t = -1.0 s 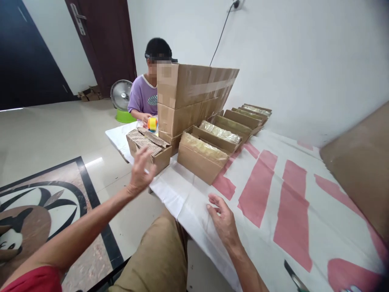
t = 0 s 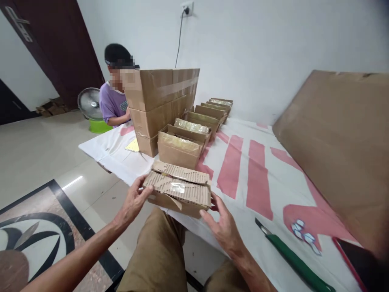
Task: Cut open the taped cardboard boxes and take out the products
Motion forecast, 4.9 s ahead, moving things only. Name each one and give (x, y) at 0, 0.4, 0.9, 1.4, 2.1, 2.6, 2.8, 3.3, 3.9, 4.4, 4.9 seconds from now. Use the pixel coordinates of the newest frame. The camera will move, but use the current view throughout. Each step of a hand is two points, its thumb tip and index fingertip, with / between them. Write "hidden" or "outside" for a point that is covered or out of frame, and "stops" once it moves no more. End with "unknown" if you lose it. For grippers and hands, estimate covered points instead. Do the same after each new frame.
cardboard box with torn corrugated top: (179, 190) (216, 205) (211, 205) (213, 208) (216, 205) (221, 207) (219, 206) (221, 206) (222, 207) (220, 206) (218, 204)
green utility knife: (291, 256) (291, 256) (291, 256) (291, 256) (291, 256) (285, 253) (286, 254) (282, 249) (269, 222) (239, 206) (232, 203)
left hand: (153, 184)/(151, 176) (185, 201)/(182, 188) unknown
right hand: (202, 207)/(205, 189) (236, 229)/(240, 215) (230, 235)/(237, 223) (231, 235)/(237, 229) (232, 237)/(237, 226) (287, 258)/(282, 248) (293, 262)/(291, 249) (292, 261)/(285, 247) (276, 233)/(265, 219) (240, 209)/(235, 203) (238, 208)/(245, 212)

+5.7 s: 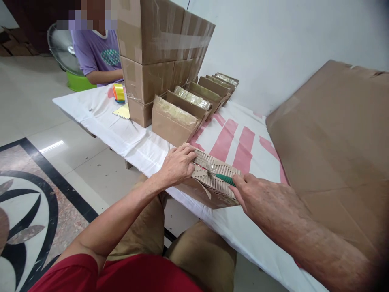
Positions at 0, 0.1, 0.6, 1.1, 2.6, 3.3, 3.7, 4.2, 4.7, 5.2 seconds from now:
cardboard box with torn corrugated top: (205, 178) (206, 178) (208, 178) (208, 178) (210, 179) (216, 182) stops
green utility knife: (225, 178) (227, 179) (232, 180) (254, 192) (251, 220) stops
strip of clear tape: (210, 165) (210, 165) (210, 165) (229, 175) (228, 166) (224, 180) (216, 193) (210, 195) (212, 202) (222, 201)
left hand: (188, 163)/(197, 160) (188, 163)/(197, 160) (188, 163)/(196, 160) (187, 163)/(197, 159) (189, 163)/(197, 160) (225, 186)/(220, 178) (218, 185)/(206, 182) (199, 184)/(193, 186) (201, 197)/(192, 189) (209, 197)/(202, 187)
right hand: (238, 185)/(236, 189) (237, 185)/(237, 190) (237, 187)/(239, 188) (256, 194)/(255, 196) (229, 168)/(225, 171) (226, 182)/(221, 168) (245, 191)/(225, 187) (228, 196)/(225, 206) (231, 209)/(231, 222) (242, 209)/(243, 221)

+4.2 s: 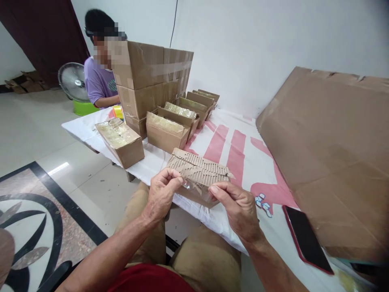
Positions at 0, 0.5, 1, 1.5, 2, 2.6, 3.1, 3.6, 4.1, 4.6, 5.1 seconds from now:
strip of clear tape: (196, 188) (197, 193) (204, 191) (200, 175) (196, 173) (194, 175) hidden hidden hidden hidden hidden
left hand: (184, 178)/(180, 181) (185, 188)/(180, 184) (191, 187)/(188, 181) (189, 170)/(186, 166) (181, 169)/(186, 164) (180, 169)/(186, 160) (186, 173)/(190, 175) (178, 182)/(188, 181) (176, 182)/(189, 179) (176, 177)/(184, 169) (192, 171)/(194, 164)
right hand: (209, 186)/(209, 196) (211, 195)/(213, 208) (219, 194)/(222, 205) (212, 173)/(215, 185) (210, 171)/(209, 179) (204, 174)/(209, 180) (204, 175)/(205, 177) (218, 182)/(213, 184) (205, 189)/(202, 180) (209, 182)/(208, 173) (209, 180)/(208, 177)

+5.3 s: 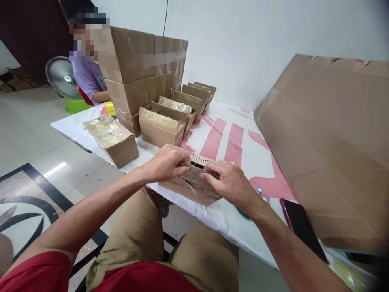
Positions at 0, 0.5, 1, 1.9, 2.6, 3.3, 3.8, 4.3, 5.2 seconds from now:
yellow snack box: (186, 163) (186, 163) (186, 163) (191, 166) (231, 131) (252, 37) (153, 130) (152, 137) (151, 139)
left hand: (185, 167)/(186, 169) (177, 164)/(187, 166) (164, 183)/(170, 186) (159, 186)/(168, 185) (186, 133)/(182, 98) (179, 78)/(164, 56) (154, 151)/(144, 136) unknown
right hand: (203, 174)/(207, 180) (204, 170)/(205, 180) (211, 184)/(207, 187) (200, 173)/(197, 167) (283, 118)/(271, 98) (290, 59)/outside (162, 126)/(166, 114) (163, 141)/(165, 135) (214, 167)/(211, 164)

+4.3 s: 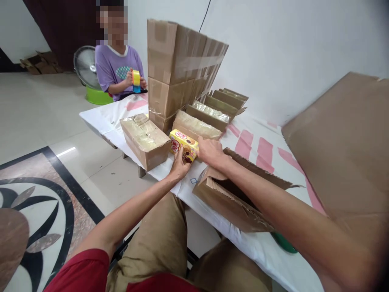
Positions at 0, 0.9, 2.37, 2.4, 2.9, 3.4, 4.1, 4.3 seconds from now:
cardboard box with torn corrugated top: (240, 199) (240, 199) (240, 199) (240, 199) (249, 200) (237, 194) (220, 186) (202, 172)
cardboard box with glossy taped top: (146, 140) (146, 140) (146, 140) (146, 140) (146, 140) (146, 140) (130, 126) (132, 127)
small blue and white packet: (194, 180) (192, 178) (312, 254) (311, 248) stops
right hand: (197, 151)/(198, 146) (288, 205)/(282, 200) (318, 252)/(314, 252) (324, 253)/(317, 253) (274, 228)/(290, 196) unknown

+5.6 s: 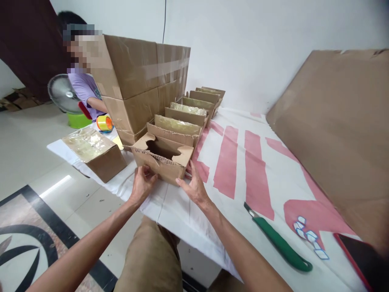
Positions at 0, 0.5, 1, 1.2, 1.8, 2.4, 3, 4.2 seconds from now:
cardboard box with torn corrugated top: (163, 157) (166, 149) stops
cardboard box with glossy taped top: (96, 152) (96, 152) (96, 152) (98, 152) (116, 170) (131, 179) (228, 220) (225, 221)
left hand: (156, 175)/(149, 171) (158, 175)/(156, 165) (102, 163)/(89, 148) (104, 162)/(97, 152) (110, 176)/(99, 158) (99, 169)/(100, 165) (183, 209)/(177, 191) (183, 202)/(190, 185)
right hand: (176, 179)/(188, 157) (177, 175)/(185, 158) (196, 203)/(194, 198) (190, 206)/(188, 201) (160, 201)/(157, 191) (141, 201)/(155, 172) (294, 254)/(278, 229) unknown

